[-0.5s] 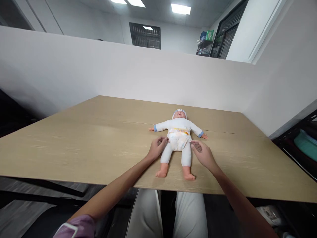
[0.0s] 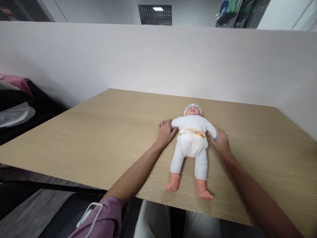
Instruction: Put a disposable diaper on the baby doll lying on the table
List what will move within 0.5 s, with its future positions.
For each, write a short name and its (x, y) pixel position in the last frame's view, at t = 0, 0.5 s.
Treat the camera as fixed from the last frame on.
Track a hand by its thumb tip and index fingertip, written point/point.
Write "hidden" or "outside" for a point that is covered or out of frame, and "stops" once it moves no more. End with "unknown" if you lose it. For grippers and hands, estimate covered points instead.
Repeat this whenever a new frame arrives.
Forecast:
baby doll in white outfit: (192, 131) (195, 139)
left hand: (177, 127)/(173, 121) (179, 135)/(172, 135)
right hand: (208, 133)/(212, 126) (210, 137)/(210, 136)

